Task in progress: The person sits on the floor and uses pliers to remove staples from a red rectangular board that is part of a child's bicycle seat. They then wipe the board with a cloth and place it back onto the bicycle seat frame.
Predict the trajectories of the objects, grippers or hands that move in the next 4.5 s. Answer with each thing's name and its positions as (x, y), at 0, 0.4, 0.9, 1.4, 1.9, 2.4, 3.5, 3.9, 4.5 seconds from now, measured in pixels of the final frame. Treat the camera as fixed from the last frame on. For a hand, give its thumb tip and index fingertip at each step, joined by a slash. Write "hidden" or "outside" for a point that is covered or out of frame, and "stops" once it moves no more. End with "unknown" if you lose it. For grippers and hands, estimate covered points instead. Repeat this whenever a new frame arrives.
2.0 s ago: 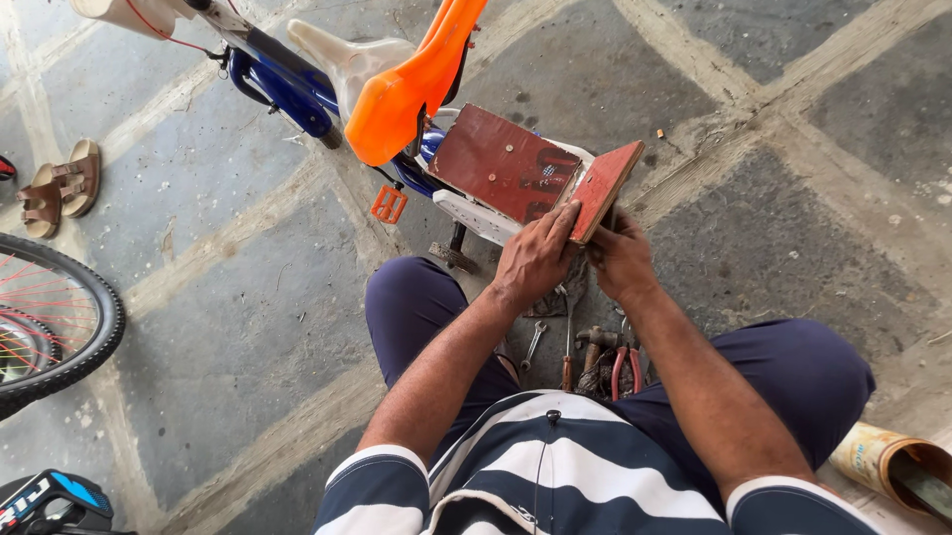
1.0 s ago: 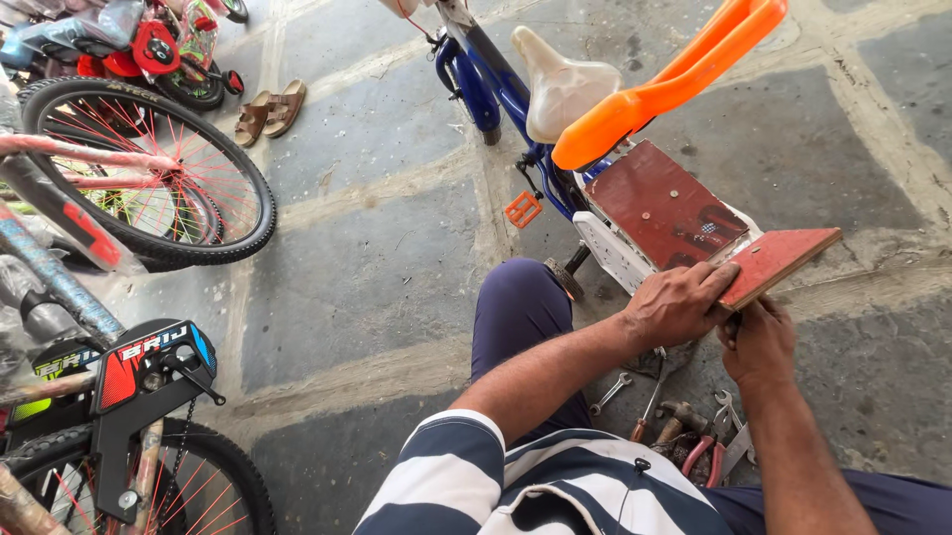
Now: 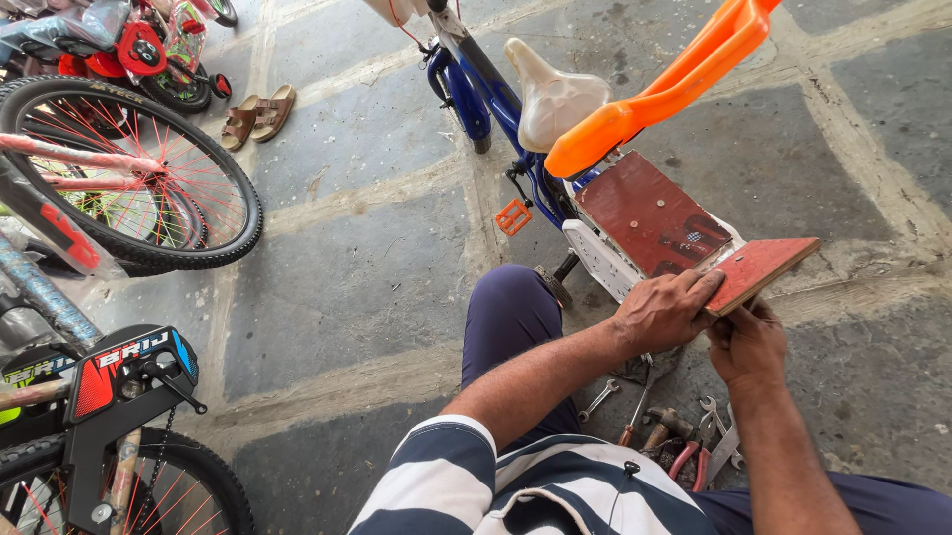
small red wooden board: (760, 270) (763, 271) (755, 273) (745, 275) (746, 272) (746, 268) (669, 222) (671, 224) (652, 225)
small silver wrench: hidden hidden hidden (787, 273) (776, 266) (778, 269) (772, 279) (769, 278) (751, 362)
left hand: (711, 317)/(717, 266) (714, 317)/(720, 268) (710, 311)/(716, 270) (721, 314)/(732, 258) (718, 306)/(733, 252) (710, 301)/(730, 249) (666, 252)/(669, 254) (667, 249)/(669, 260) (646, 245)/(658, 247)
right hand: (728, 293)/(732, 292) (732, 291)/(728, 285) (721, 299)/(730, 286) (751, 267)/(752, 263) (741, 269)/(741, 260) (746, 268)/(747, 260) (728, 276)/(739, 269) (735, 283)/(744, 274) (724, 354)/(724, 347)

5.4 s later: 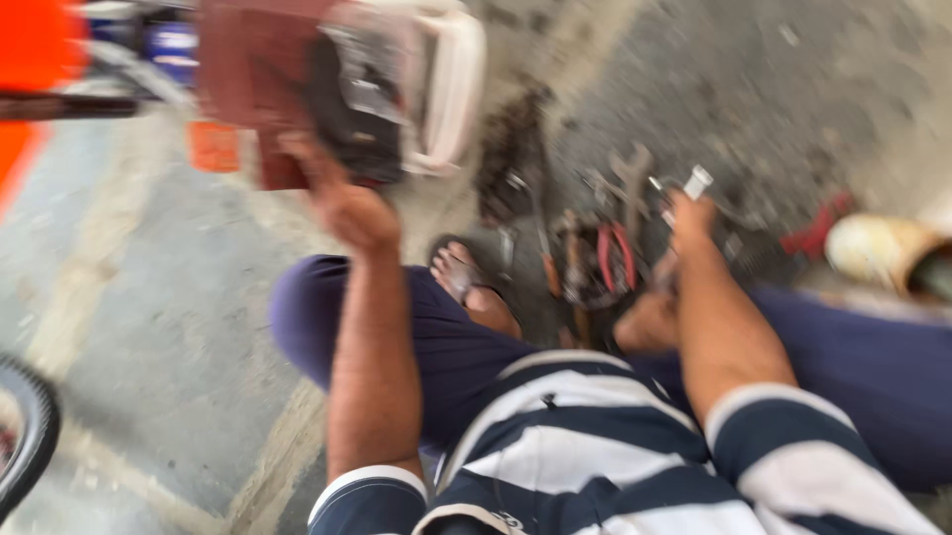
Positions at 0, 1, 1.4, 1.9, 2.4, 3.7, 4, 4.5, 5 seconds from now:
small red wooden board: (312, 97) (331, 40) (308, 48) (500, 106) (575, 163) (585, 161) (589, 160) (580, 157) (588, 152)
small silver wrench: (692, 190) hidden hidden hidden hidden hidden hidden (665, 192) (665, 192)
black cloth piece: (354, 119) (382, 63) (348, 49) (529, 135) (599, 208) (671, 148) (664, 151) (715, 125) hidden
left hand: (327, 165)/(297, 134) (336, 81)/(361, 60) (316, 78)/(364, 85) (407, 134)/(458, 110) (509, 162)/(563, 149) (547, 161)/(581, 151) (581, 175)/(585, 189) (569, 171)/(572, 181) (580, 187)/(581, 172)
right hand: (666, 174)/(668, 188) (422, 75)/(433, 42) (450, 3)/(465, 10) (618, 187)/(637, 145) (594, 265)/(617, 222) (651, 203)/(669, 165) (659, 173)/(666, 162) (709, 156)/(731, 139) (646, 172)/(645, 174)

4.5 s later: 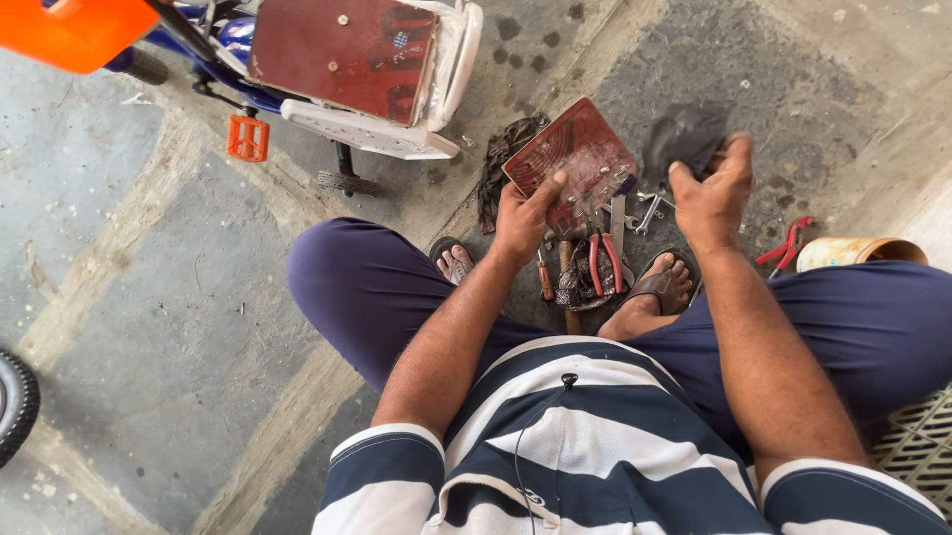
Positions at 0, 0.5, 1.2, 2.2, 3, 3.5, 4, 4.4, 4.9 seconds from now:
small red wooden board: (571, 165) (578, 161) (593, 161) (522, 143) (534, 194) (537, 200) (541, 204) stops
smartphone in flip case: hidden hidden hidden (898, 445) (898, 445) (808, 442) (800, 431) (794, 432) (784, 429)
left hand: (562, 176)/(564, 187) (571, 186)/(572, 178) (589, 193)/(589, 181) (508, 171)/(520, 164) (516, 178)/(530, 160) (517, 182)/(527, 164) (521, 187)/(528, 169) stops
right hand: (680, 166)/(698, 152) (628, 181)/(628, 184) (635, 182)/(639, 188) (558, 187)/(571, 164) (863, 401)/(892, 409) (818, 446)/(834, 459) (834, 467)/(831, 466) (843, 471)/(839, 472) (835, 477)/(833, 469)

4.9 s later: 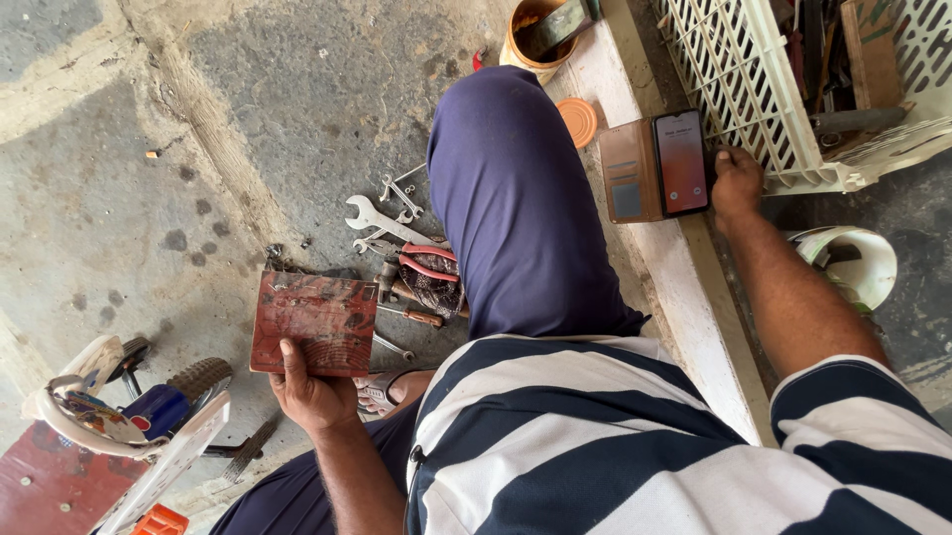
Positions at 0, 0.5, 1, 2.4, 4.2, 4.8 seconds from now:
small red wooden board: (314, 324) (311, 325) (314, 324) (312, 328) (332, 187) (341, 234)
left hand: (281, 346)/(273, 324) (279, 347)/(272, 324) (280, 347)/(274, 324) (277, 354)/(272, 334) outside outside
right hand: (720, 148)/(716, 142) (726, 150)/(723, 155) (641, 224)/(650, 189) (642, 241)/(658, 213) (352, 190)/(346, 182) (372, 223)/(372, 216)

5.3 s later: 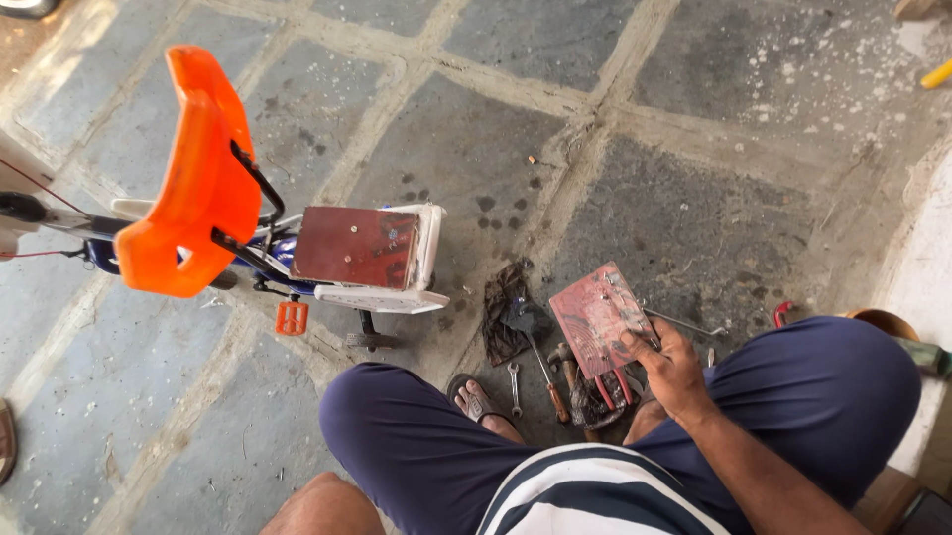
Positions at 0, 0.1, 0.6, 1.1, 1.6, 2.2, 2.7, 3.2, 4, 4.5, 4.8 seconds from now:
small red wooden board: (604, 320) (604, 320) (592, 339) (542, 352) (515, 322) (530, 324) (548, 321) (563, 345) (556, 329) stops
orange-handled screwdriver: (549, 380) (549, 380) (549, 380) (549, 380) (549, 380) (606, 335) (678, 278) (605, 300) (553, 359) (560, 347) (599, 378)
left hand: outside outside (506, 407)/(486, 345) (511, 339)/(513, 318) (475, 316)/(488, 311) (474, 311)/(495, 308) (487, 311)/(505, 305) (512, 320)/(534, 319) (509, 320)/(523, 317) (498, 318)/(515, 323) (502, 316)/(522, 325)
right hand: (626, 334)/(622, 323) (628, 338)/(625, 324) (640, 344)/(622, 334) (597, 298)/(589, 301) (574, 427)/(570, 415) (562, 420)/(569, 401) (677, 338)/(686, 332) (615, 351)/(629, 336) (599, 401)/(600, 384) (598, 387)/(603, 373) (614, 393)/(619, 378)

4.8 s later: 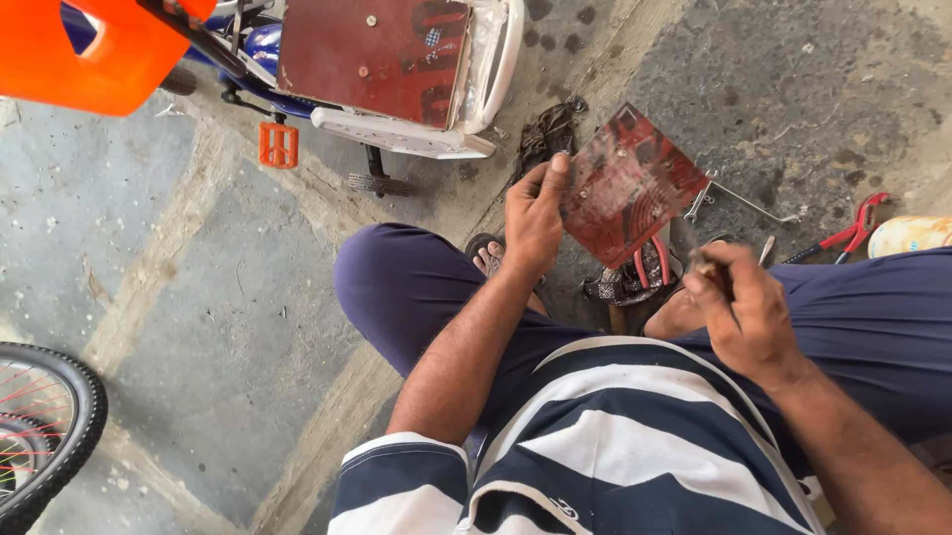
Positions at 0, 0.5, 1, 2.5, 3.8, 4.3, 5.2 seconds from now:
small red wooden board: (628, 186) (616, 169) (582, 159) (617, 129) (648, 176) (587, 149) (578, 141)
orange-handled screwdriver: (702, 265) (755, 130) (571, 294) stops
red-handled pliers: (650, 259) (650, 259) (630, 249) (653, 217) (641, 247) (676, 244) (666, 234)
left hand: (560, 162)/(579, 177) (580, 182)/(576, 160) (559, 174)/(550, 157) (597, 168)/(586, 132) (577, 169)/(590, 154) (549, 154)/(545, 146) (541, 151)/(537, 141)
right hand: (691, 276)/(700, 258) (702, 173)/(707, 170) (614, 242)/(627, 237) (654, 264)/(658, 230) (637, 304)/(643, 260) (700, 278)/(719, 244) (673, 267)/(689, 252)

